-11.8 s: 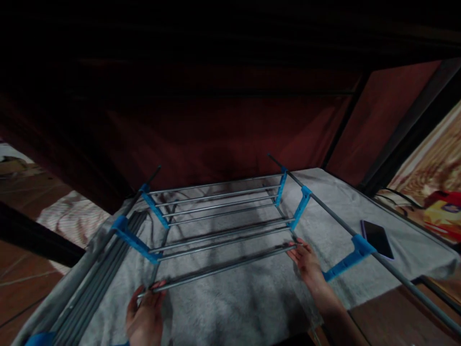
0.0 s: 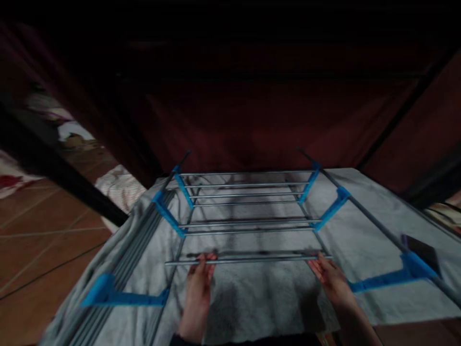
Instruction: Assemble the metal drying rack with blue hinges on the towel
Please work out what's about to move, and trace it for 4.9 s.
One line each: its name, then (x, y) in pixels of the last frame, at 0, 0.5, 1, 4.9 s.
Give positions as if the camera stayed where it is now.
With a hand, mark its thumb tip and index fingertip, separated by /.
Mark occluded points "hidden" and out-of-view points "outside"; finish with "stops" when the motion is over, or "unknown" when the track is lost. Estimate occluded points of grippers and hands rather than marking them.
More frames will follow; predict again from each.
grey metal rod: (249, 260) (250, 260) (241, 239) (248, 253)
left hand: (204, 253)/(204, 259) (237, 257)/(235, 257) (259, 247)/(260, 244) unknown

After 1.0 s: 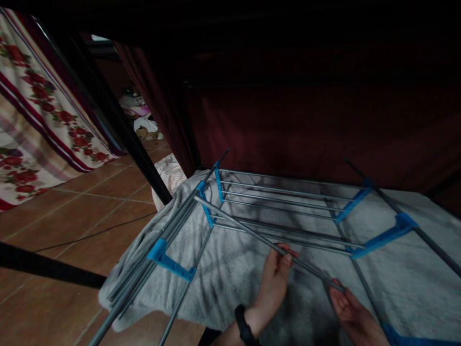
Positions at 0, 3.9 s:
grey metal rod: (267, 241) (272, 257)
right hand: (339, 289)/(337, 285) (370, 277)/(375, 277)

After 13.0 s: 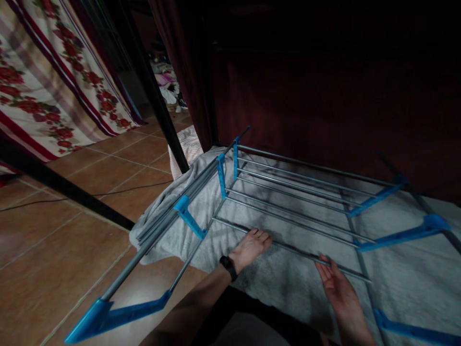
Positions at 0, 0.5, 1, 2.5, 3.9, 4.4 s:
grey metal rod: (282, 246) (281, 247) (282, 246) (288, 250) (271, 231) (282, 233)
left hand: (264, 244)/(270, 242) (258, 241)/(267, 240) (256, 241)/(264, 239) (257, 242)/(265, 242) (249, 231)/(257, 228) (250, 232)/(256, 232)

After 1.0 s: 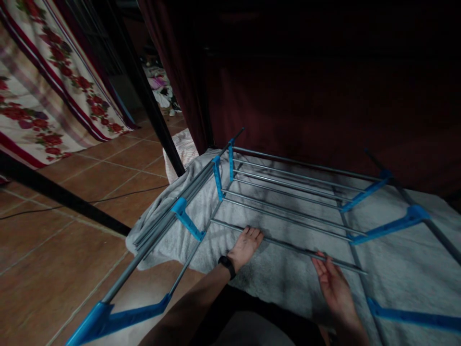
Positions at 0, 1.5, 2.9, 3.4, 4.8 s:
grey metal rod: (279, 244) (285, 247) (268, 230) (279, 231) (290, 215)
left hand: (254, 240)/(262, 238) (255, 242)/(263, 241) (247, 231)/(255, 227) (248, 232)/(253, 231) (262, 219)/(267, 216)
right hand: (327, 260)/(327, 261) (339, 264)/(340, 267) (349, 248)/(349, 255) (360, 238)/(355, 241) (386, 209)/(382, 214)

